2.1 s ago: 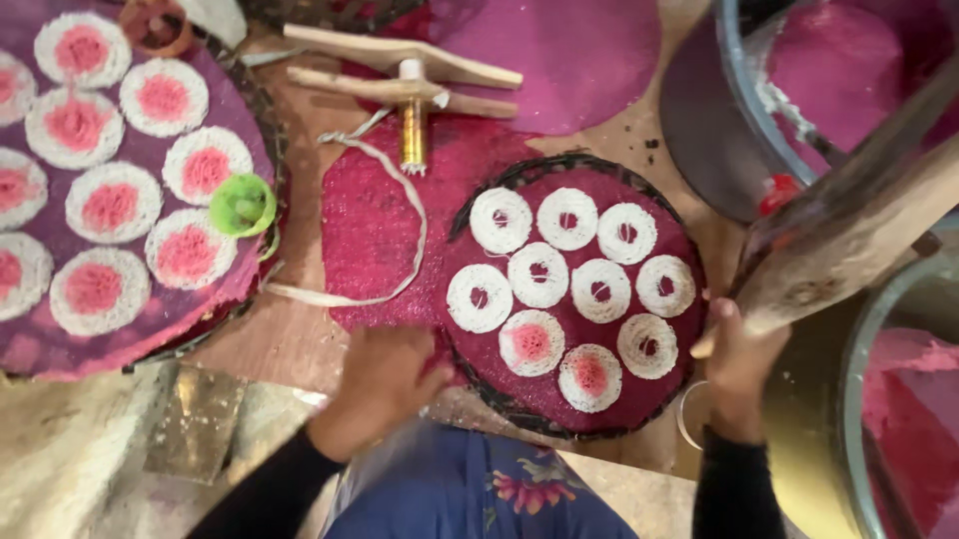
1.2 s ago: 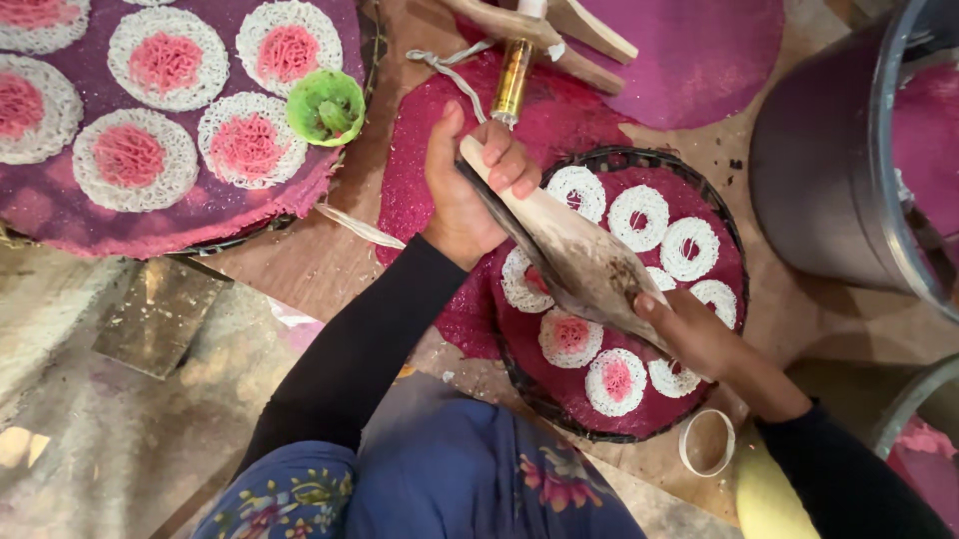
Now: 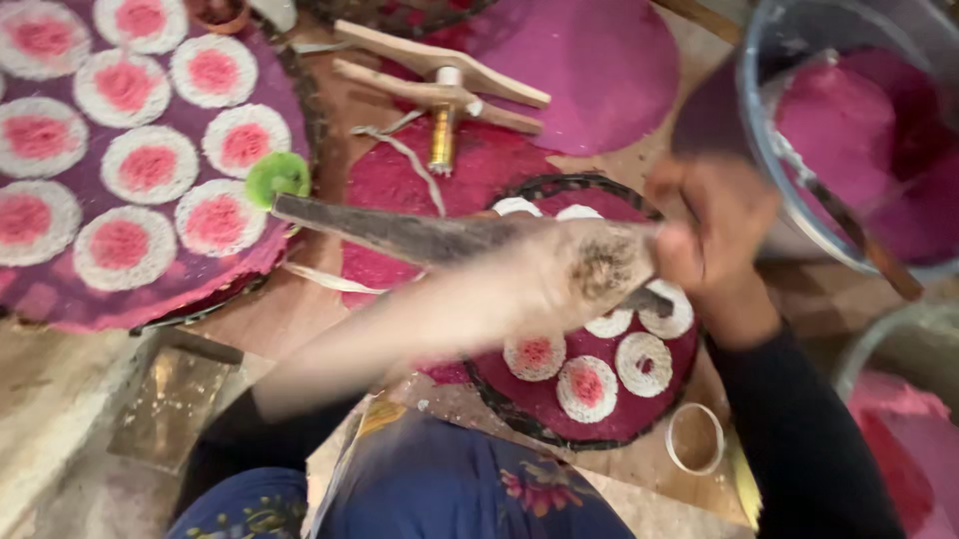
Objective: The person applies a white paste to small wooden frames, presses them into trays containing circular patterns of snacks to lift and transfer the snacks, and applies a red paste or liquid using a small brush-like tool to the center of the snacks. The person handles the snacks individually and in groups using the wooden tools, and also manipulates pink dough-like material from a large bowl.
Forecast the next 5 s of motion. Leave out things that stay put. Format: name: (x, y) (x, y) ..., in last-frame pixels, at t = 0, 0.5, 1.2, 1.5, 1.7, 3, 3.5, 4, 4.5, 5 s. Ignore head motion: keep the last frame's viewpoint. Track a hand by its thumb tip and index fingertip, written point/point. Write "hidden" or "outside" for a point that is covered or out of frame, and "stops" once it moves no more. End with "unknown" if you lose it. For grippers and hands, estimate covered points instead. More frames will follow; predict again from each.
wooden press plunger with white piston: (517, 292) (676, 332) (748, 287) (707, 270) (710, 262) (786, 260) (816, 238) (723, 139) (761, 129) (712, 137)
wooden press handle with red barrel: (450, 240) (568, 356) (622, 378) (670, 412) (664, 392) (746, 377) (770, 354) (710, 241) (752, 287) (719, 254)
wooden spatula for pink dough: hidden hidden (882, 533) (882, 533) (888, 538) outside outside (922, 446) (925, 455) (758, 390)
left hand: (570, 308)/(585, 263) (536, 365)/(539, 327) (592, 354)/(625, 323) (605, 358)/(647, 343) (628, 351)/(665, 285) (756, 352)/(777, 279) (819, 309)/(838, 292) (788, 202)/(730, 165) (803, 224)/(801, 212) (764, 187)/(718, 156)
right hand: (656, 212)/(651, 176) (625, 320)/(668, 276) (926, 278)/(921, 273) (798, 396)/(804, 371) (872, 479)/(877, 489) outside/(869, 516) (943, 503)/(940, 449) (934, 477)/(938, 429) (852, 426)/(860, 355) (738, 412)/(740, 390)

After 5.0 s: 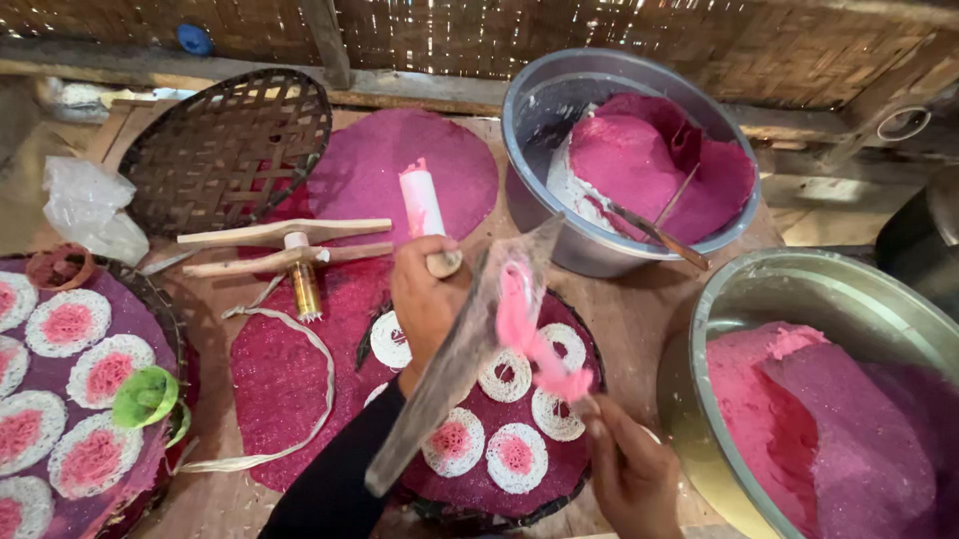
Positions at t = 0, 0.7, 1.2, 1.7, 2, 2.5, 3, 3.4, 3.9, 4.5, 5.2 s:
wooden press plunger with white piston: (432, 240) (520, 429) (610, 356) (529, 438) (486, 336) (400, 289) (385, 309) (387, 303) (445, 347) (438, 341) (706, 319)
wooden press handle with red barrel: (487, 322) (396, 329) (422, 390) (474, 463) (416, 354) (375, 323) (353, 329) (351, 319) (410, 361) (401, 354) (616, 322)
small woven tray of snacks: (479, 401) (479, 401) (479, 401) (479, 401) (479, 401) (479, 401) (479, 401) (479, 401) (479, 401) (479, 401) (481, 380)
wooden spatula for pink dough: (599, 412) (706, 472) stops
left hand: (491, 257)/(445, 250) (470, 280)/(453, 260) (485, 403)/(470, 381) (504, 513)/(498, 469) (438, 416)/(441, 370) (210, 244)/(273, 244) (233, 258)/(267, 278) (217, 241)/(260, 272) (307, 287)/(330, 309) (262, 267)/(323, 292) (574, 514)/(578, 505)
right hand: (599, 437)/(594, 415) (581, 386)/(481, 413) (613, 403)/(572, 361) (519, 511)/(545, 397) (544, 401)/(527, 384) (498, 304)/(492, 345) (471, 319)/(483, 349) (477, 319)/(481, 309) (523, 361)/(535, 390) (531, 393)/(517, 362) (679, 444)/(636, 373)

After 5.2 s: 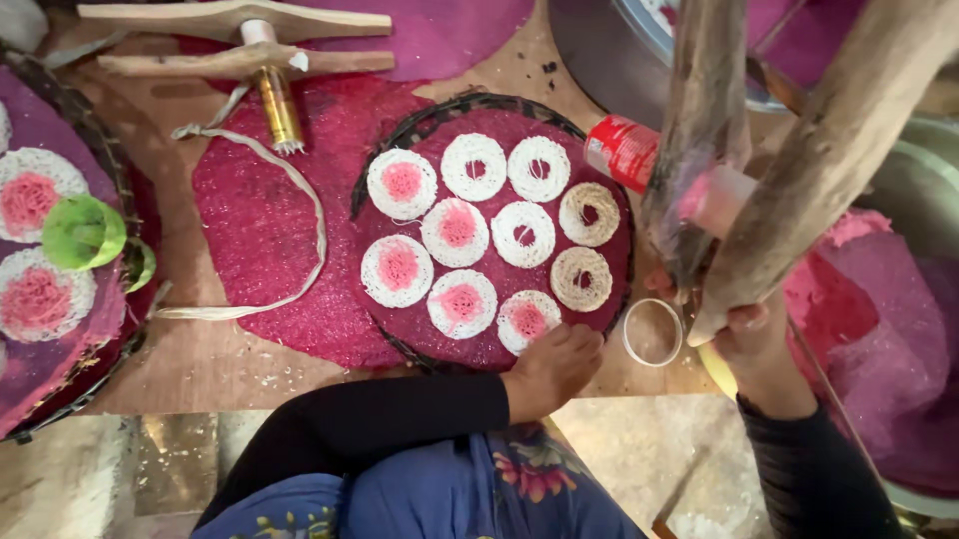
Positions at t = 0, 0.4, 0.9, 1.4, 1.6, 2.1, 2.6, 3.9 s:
wooden press plunger with white piston: (824, 172) (821, 161) (622, 166) (470, 198) (461, 208) (443, 218) (416, 221) (515, 156)
wooden press handle with red barrel: (692, 172) (705, 171) (549, 188) (424, 238) (434, 244) (413, 241) (380, 252) (474, 222)
small woven tray of snacks: (491, 237) (488, 235) (440, 234) (397, 256) stops
left hand: (581, 372)/(586, 364) (540, 408)/(551, 390) (342, 372)/(376, 343) (135, 129)/(277, 78) (219, 129)/(297, 173) (256, 153)/(295, 191) (167, 161)/(237, 208) (402, 307)/(376, 297)
right hand: (752, 320)/(695, 238) (772, 329)/(699, 254) (669, 310)/(622, 270) (586, 232)/(549, 264) (561, 210)/(546, 248) (533, 222)/(553, 255) (530, 235)/(529, 236) (613, 295)/(566, 245)

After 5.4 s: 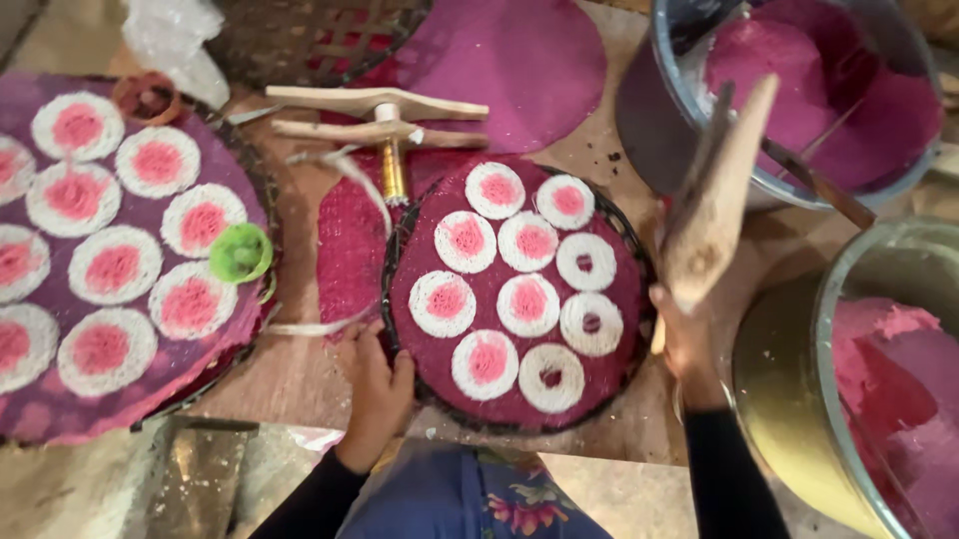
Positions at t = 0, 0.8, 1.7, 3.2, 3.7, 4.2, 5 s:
wooden press plunger with white piston: (716, 202) (602, 305) (507, 344) (805, 458) (579, 278) (488, 217) (488, 229)
wooden press handle with red barrel: (692, 187) (553, 312) (479, 353) (501, 344) (542, 419) (520, 356) (516, 348)
wooden spatula for pink dough: hidden hidden hidden hidden outside outside (953, 388)
left hand: (404, 354)/(383, 320) (465, 202)/(531, 150) (371, 251)/(393, 292) (508, 405)/(523, 359) (583, 416)/(616, 375) (440, 289)/(473, 266) (437, 294)/(468, 300)
right hand: (656, 292)/(671, 272) (632, 460)/(636, 387) (573, 352)/(598, 393) (681, 392)/(706, 362) (772, 318)/(766, 279) (916, 450)/(916, 455) (897, 366)/(901, 375)

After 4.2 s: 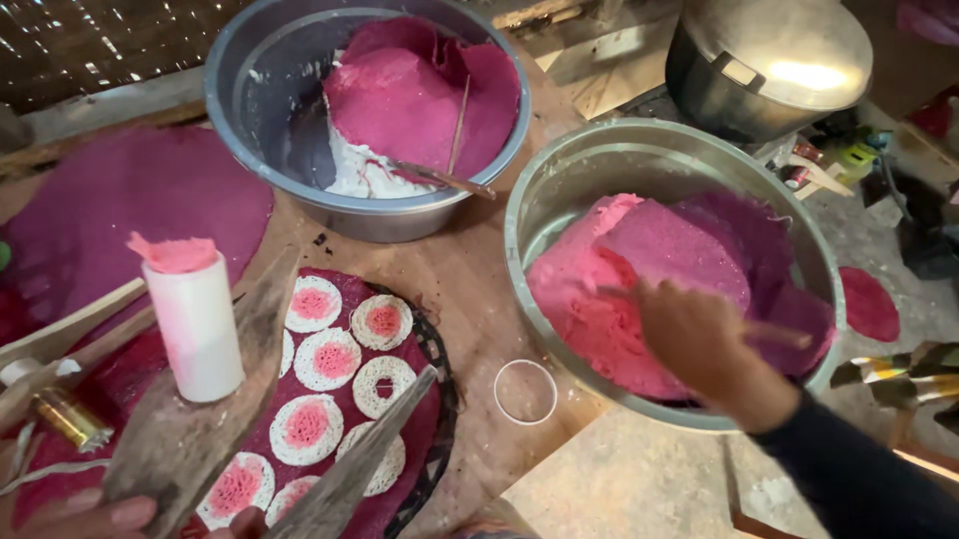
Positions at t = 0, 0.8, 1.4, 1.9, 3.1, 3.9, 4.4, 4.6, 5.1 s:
wooden press plunger with white piston: (202, 404) (208, 416) (204, 389) (161, 372) (224, 386) (468, 344) (402, 447) (411, 437) (505, 286)
wooden press handle with red barrel: (342, 487) (328, 488) (297, 488) (294, 468) outside (283, 501) (344, 503) (364, 496) (443, 311)
small woven tray of snacks: (300, 412) (300, 412) (300, 412) (300, 412) (300, 412) (300, 412) (300, 412) (300, 412) (327, 400)
wooden spatula for pink dough: (704, 314) (655, 229) (640, 281) (505, 319) (639, 313) (624, 366) stops
left hand: (202, 513)/(222, 460) (200, 522)/(230, 504) (302, 406)/(230, 403) (277, 379)/(243, 382) (151, 371)/(107, 369) (331, 473)/(309, 460) outside/(373, 501) (405, 530)/(390, 485) (425, 529)/(415, 506)
right hand: (654, 304)/(659, 305) (617, 238)/(626, 241) (667, 292)/(662, 279) (505, 335)/(492, 318) (492, 427)/(485, 364) (469, 399)/(449, 369) (426, 525)/(407, 408) outside/(424, 415) (505, 411)/(467, 339)

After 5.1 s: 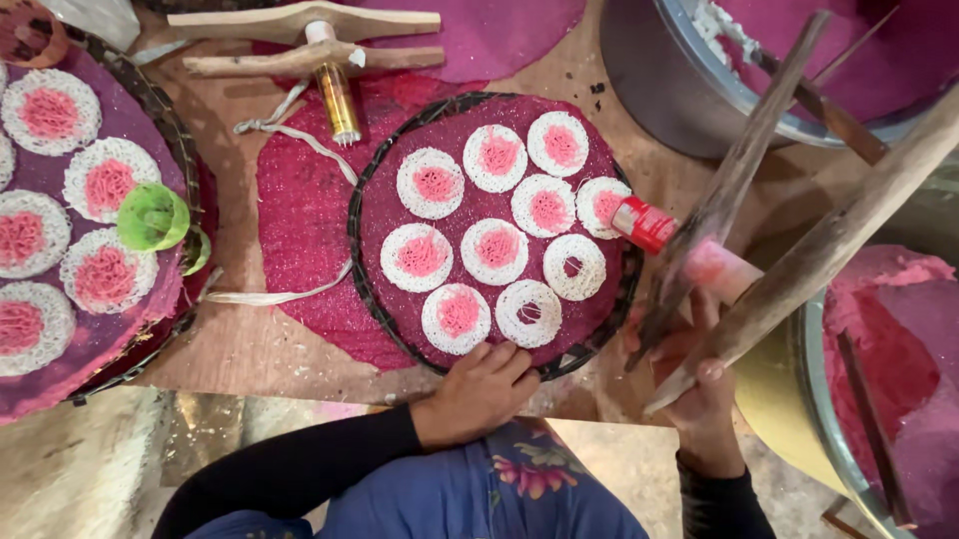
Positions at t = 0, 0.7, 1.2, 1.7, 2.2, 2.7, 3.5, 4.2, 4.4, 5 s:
wooden press plunger with white piston: (802, 262) (713, 241) (497, 233) (457, 253) (458, 254) (534, 245) (542, 240) (694, 256) (683, 262) (643, 224)
wooden press handle with red barrel: (701, 240) (629, 269) (450, 285) (428, 279) (426, 277) (492, 271) (507, 252) (677, 287) (715, 295) (663, 205)
left hand: (526, 399)/(531, 376) (428, 351)/(432, 295) (199, 136)/(345, 76) (286, 170)/(321, 194) (285, 169)/(317, 197) (350, 129)/(387, 163) (402, 113)/(424, 161) (416, 281)/(387, 248) (374, 290)/(333, 254) (370, 298)/(329, 270)
right hand: (707, 370)/(685, 280) (657, 389)/(637, 308) (607, 306)/(552, 319) (544, 303)/(542, 316) (539, 301)/(547, 305) (627, 302)/(607, 312) (612, 303)/(618, 301) (667, 348)/(697, 337) (663, 340)/(712, 330) (643, 229)/(663, 196)

